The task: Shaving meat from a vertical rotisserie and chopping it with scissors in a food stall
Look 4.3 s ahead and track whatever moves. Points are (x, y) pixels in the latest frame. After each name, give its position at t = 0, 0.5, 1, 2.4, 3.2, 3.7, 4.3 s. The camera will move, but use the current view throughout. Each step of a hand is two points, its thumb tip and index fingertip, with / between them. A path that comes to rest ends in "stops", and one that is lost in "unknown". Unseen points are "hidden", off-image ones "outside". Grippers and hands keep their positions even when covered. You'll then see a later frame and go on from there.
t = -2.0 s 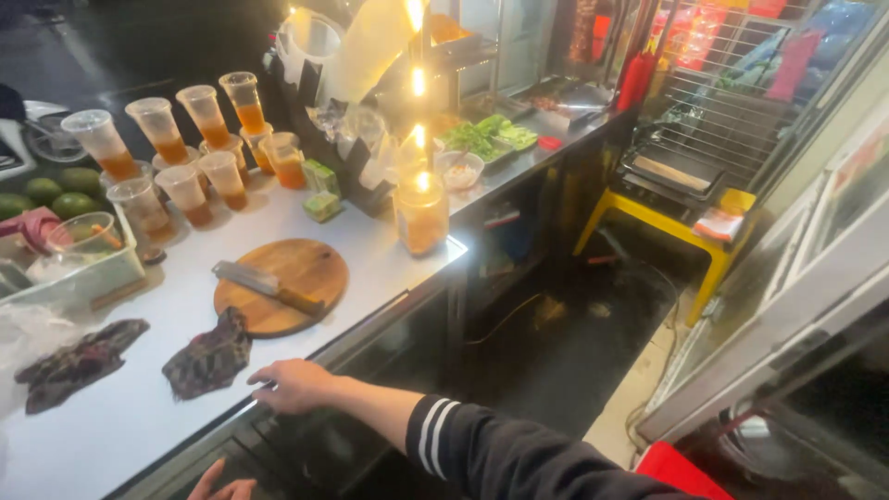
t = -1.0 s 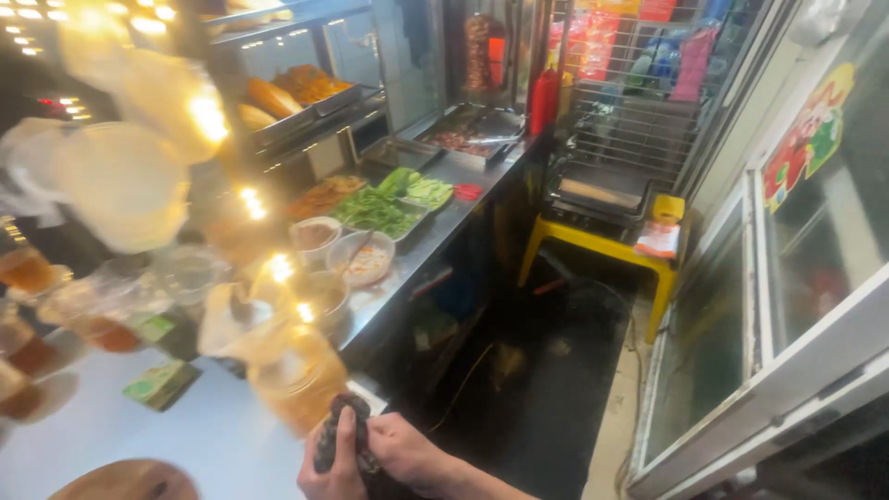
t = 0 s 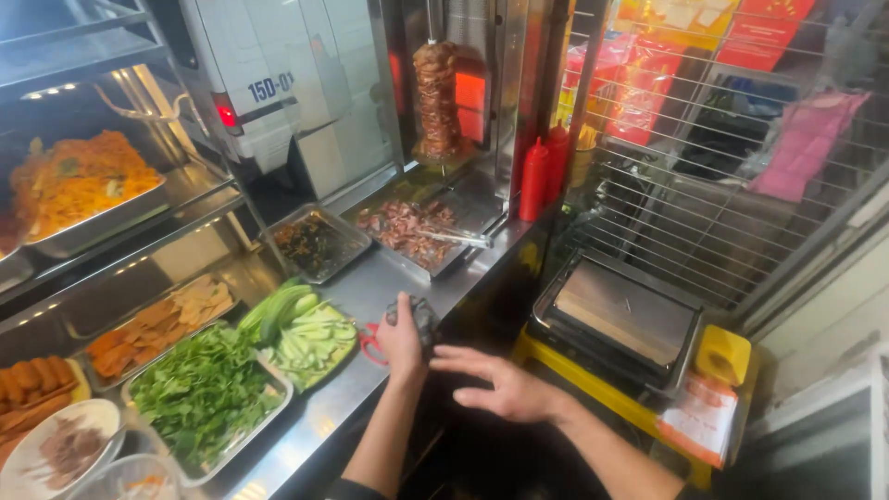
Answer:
dark patterned cloth: (418, 324) (452, 285) (474, 256) (489, 275) (492, 322) (533, 296) (449, 333)
left hand: (404, 299)/(415, 311) (419, 271)/(433, 278) (440, 250)/(461, 248) (452, 258)/(451, 257) (493, 258)/(489, 257) (533, 247)/(530, 244) (472, 341)/(440, 363)
right hand: (462, 390)/(444, 346) (545, 121)/(549, 137) (569, 127)/(555, 139) (513, 272)/(506, 270) (498, 300)/(492, 310) (496, 305)/(494, 311) (442, 331)/(434, 341)

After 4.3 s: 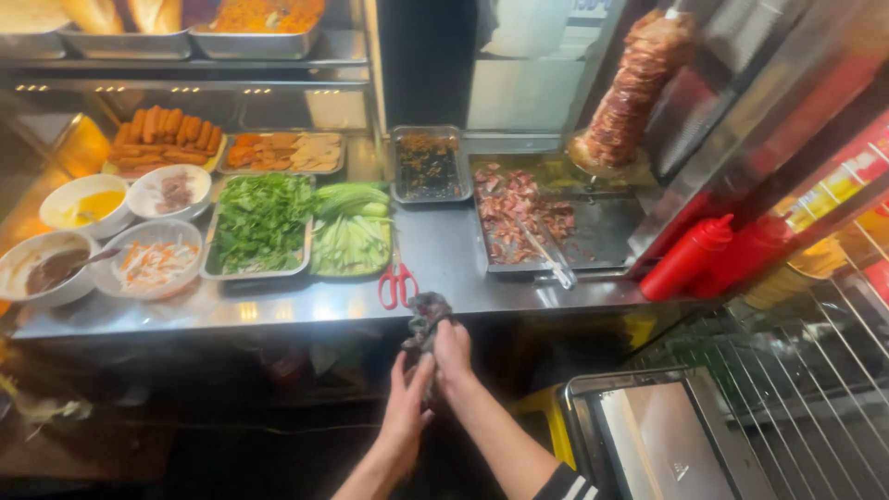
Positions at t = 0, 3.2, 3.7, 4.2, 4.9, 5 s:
metal tongs: (547, 253) (561, 253) (526, 198) (588, 144) (601, 67) (602, 65)
long carving knife: hidden hidden (653, 316) (692, 105) (655, 31) (658, 53)
left hand: (426, 360)/(403, 350) (585, 274)/(575, 291) (517, 243)/(520, 241) (580, 165)/(578, 170) (587, 106)/(599, 106) (590, 107)/(602, 106)

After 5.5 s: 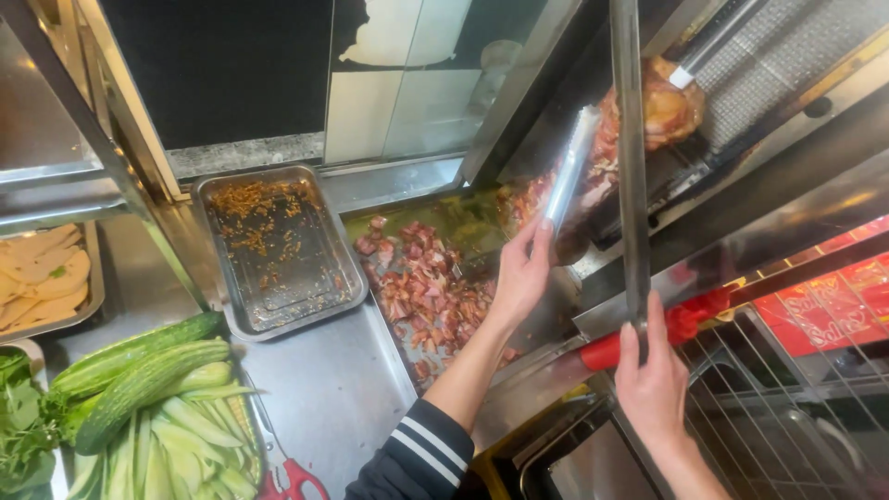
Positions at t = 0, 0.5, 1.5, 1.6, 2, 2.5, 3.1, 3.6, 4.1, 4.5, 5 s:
metal tongs: (568, 172) (557, 173) (526, 218) (520, 222) (503, 235) (485, 241) (506, 213) (566, 154) (563, 157) (544, 185) (538, 190)
long carving knife: (632, 167) (607, 111) (574, 209) (554, 153) (536, 167) (566, 300) (637, 211) (638, 100) (623, 119) (615, 176) (595, 205)
stack of meat on a spit: (607, 150) (607, 150) (607, 150) (607, 150) (607, 150) (607, 150) (592, 159) (601, 142) (568, 154) stops
left hand: (547, 222)/(552, 207) (542, 228)/(543, 210) (519, 255)/(513, 244) (510, 264)/(505, 249) (496, 272)/(493, 255) (479, 276)/(472, 261) (498, 250)/(496, 229) (551, 203)/(552, 184) (545, 203)/(548, 182) (539, 219)/(541, 198) (525, 229)/(530, 211)
right hand: (624, 336)/(649, 297) (617, 342)/(640, 304) (582, 350)/(604, 309) (564, 274)/(582, 231) (553, 274)/(568, 229) (613, 430)/(624, 372) (654, 382)/(684, 329) (623, 236)/(658, 186) (605, 239)/(639, 189) (605, 304)/(634, 263) (601, 351)/(625, 313)

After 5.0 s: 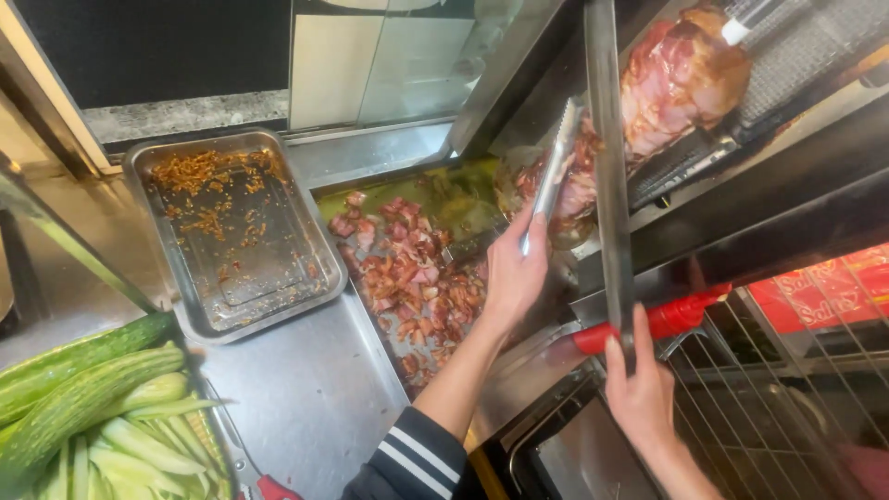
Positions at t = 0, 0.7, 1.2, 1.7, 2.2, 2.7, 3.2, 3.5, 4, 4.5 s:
metal tongs: (553, 171) (524, 214) (497, 226) (499, 227) (495, 232) (498, 235) (416, 290) (408, 312) (446, 320) (496, 410)
long carving knife: (611, 187) (592, 236) (566, 161) (570, 233) (573, 257) (594, 311) (541, 336) (521, 369) (560, 385) (572, 375)
left hand: (538, 218)/(540, 194) (515, 258)/(510, 239) (492, 267)/(486, 249) (489, 265)/(483, 244) (484, 273)/(481, 253) (487, 276)/(482, 254) (411, 329)/(406, 301) (401, 353)/(386, 327) (433, 361)/(419, 333) (490, 451)/(469, 416)
right hand: (612, 350)/(638, 308) (601, 390)/(626, 346) (573, 285)/(595, 230) (601, 390)/(621, 335) (630, 395)/(636, 334) (655, 456)/(656, 385) (613, 484)/(610, 417) outside/(589, 446) outside/(610, 486) outside/(615, 479)

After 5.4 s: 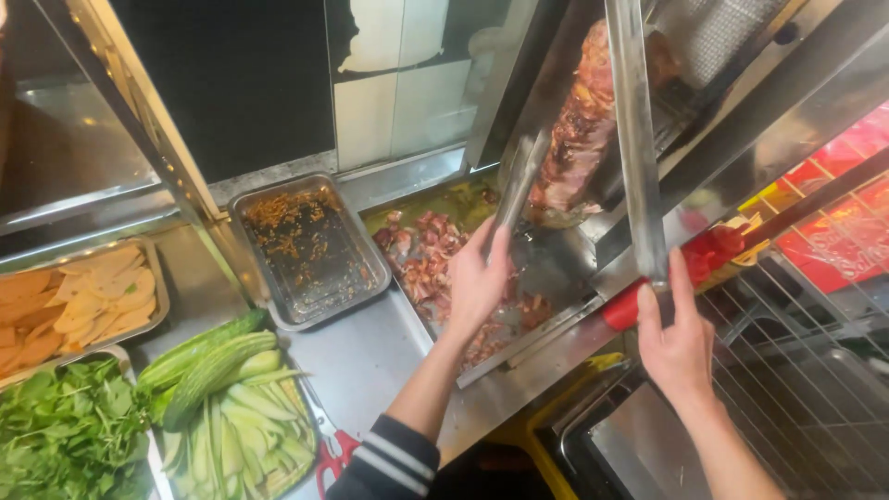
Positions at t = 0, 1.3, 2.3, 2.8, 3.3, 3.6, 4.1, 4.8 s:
metal tongs: (517, 192) (552, 132) (538, 173) (527, 191) (512, 206) (507, 211) (502, 207) (496, 237)
long carving knife: (636, 146) (618, 143) (574, 115) (588, 198) (562, 177) (567, 176) (561, 197) (607, 286)
left hand: (515, 231)/(510, 215) (538, 174)/(541, 158) (530, 213)/(529, 198) (521, 223)/(517, 214) (510, 241)/(506, 232) (504, 243)/(501, 233) (498, 243)/(494, 235) (488, 272)/(483, 255)
right hand: (647, 294)/(675, 251) (638, 283)/(657, 239) (594, 213)/(613, 169) (617, 329)/(638, 287) (608, 295)/(617, 250) (608, 284)/(619, 240) (615, 303)/(620, 256) (710, 418)/(703, 365)

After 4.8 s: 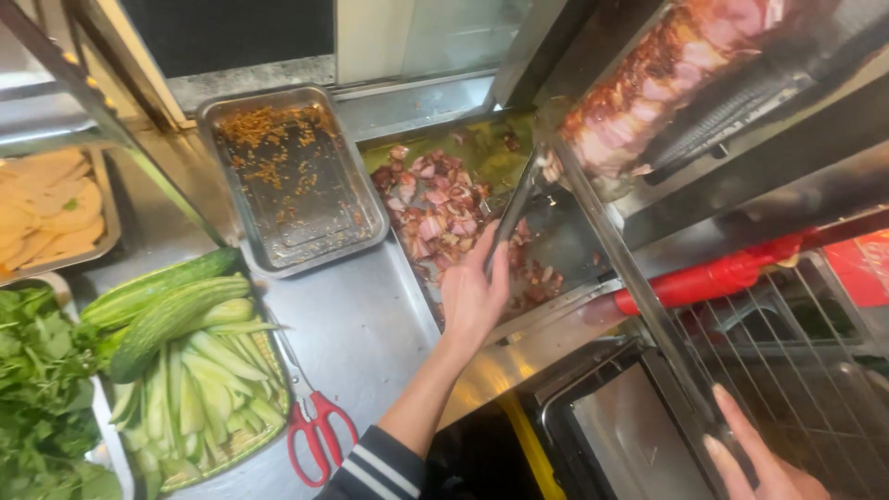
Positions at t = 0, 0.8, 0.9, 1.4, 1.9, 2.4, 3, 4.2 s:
metal tongs: (517, 206) (424, 132) (428, 98) (420, 104) (448, 220) (628, 79) (656, 22) (621, 94)
long carving knife: (632, 278) (591, 321) (584, 320) (598, 272) (621, 194) (766, 49) (731, 34) (707, 116)
left hand: (501, 247)/(496, 223) (424, 157)/(405, 168) (424, 114)/(416, 124) (411, 107)/(404, 110) (431, 234)/(411, 247) (593, 139)/(588, 123) (621, 97)/(620, 82) (595, 147)/(596, 128)
right hand: (718, 442)/(725, 387) (706, 411)/(706, 372) (709, 415)/(702, 377) unknown

